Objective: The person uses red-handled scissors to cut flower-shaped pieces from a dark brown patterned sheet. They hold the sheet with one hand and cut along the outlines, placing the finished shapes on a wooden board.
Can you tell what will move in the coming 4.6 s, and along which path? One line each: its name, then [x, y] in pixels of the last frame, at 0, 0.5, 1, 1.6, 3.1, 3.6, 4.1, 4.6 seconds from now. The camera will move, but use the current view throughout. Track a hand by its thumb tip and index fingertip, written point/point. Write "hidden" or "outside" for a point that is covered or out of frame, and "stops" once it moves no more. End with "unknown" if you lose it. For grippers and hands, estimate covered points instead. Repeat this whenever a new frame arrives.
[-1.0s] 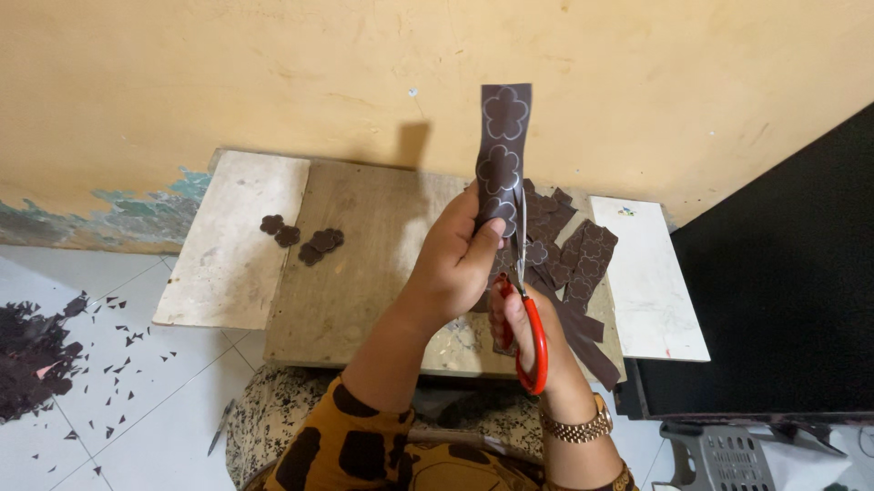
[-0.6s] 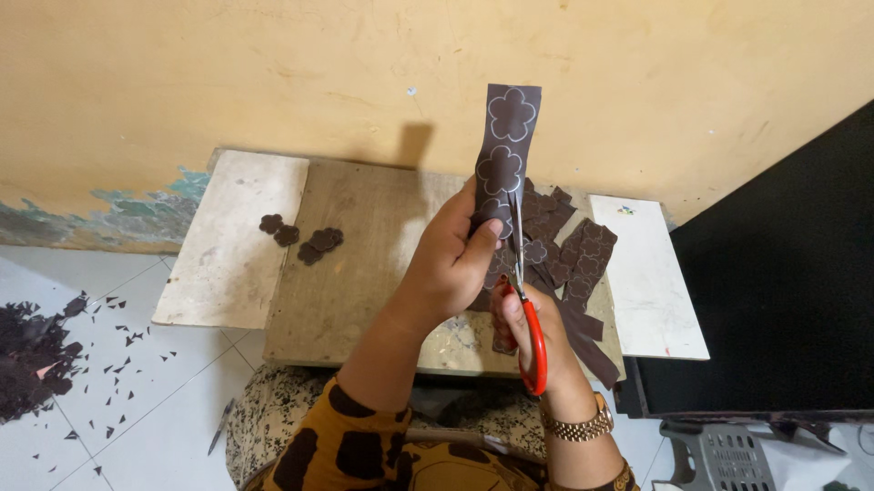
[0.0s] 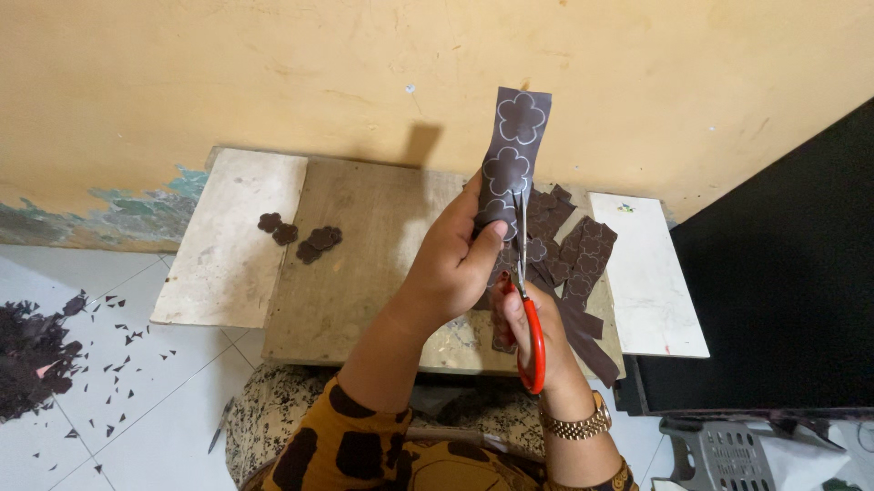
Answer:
brown strip with flower outlines: [511, 162] [528, 170] [533, 170] [534, 183] [516, 180] [504, 185] stops
left hand: [504, 227]/[506, 163] [501, 219]/[483, 164] [501, 216]/[490, 166] [505, 227]/[500, 178] [508, 235]/[508, 233] [520, 238]/[525, 229] [522, 237]/[526, 228] [506, 233]/[506, 229]
right hand: [511, 295]/[495, 311] [507, 295]/[495, 312] [508, 295]/[495, 312] [515, 300]/[495, 315] [531, 301]/[501, 315] [532, 286]/[506, 301] [527, 288]/[505, 305] [523, 294]/[509, 317]

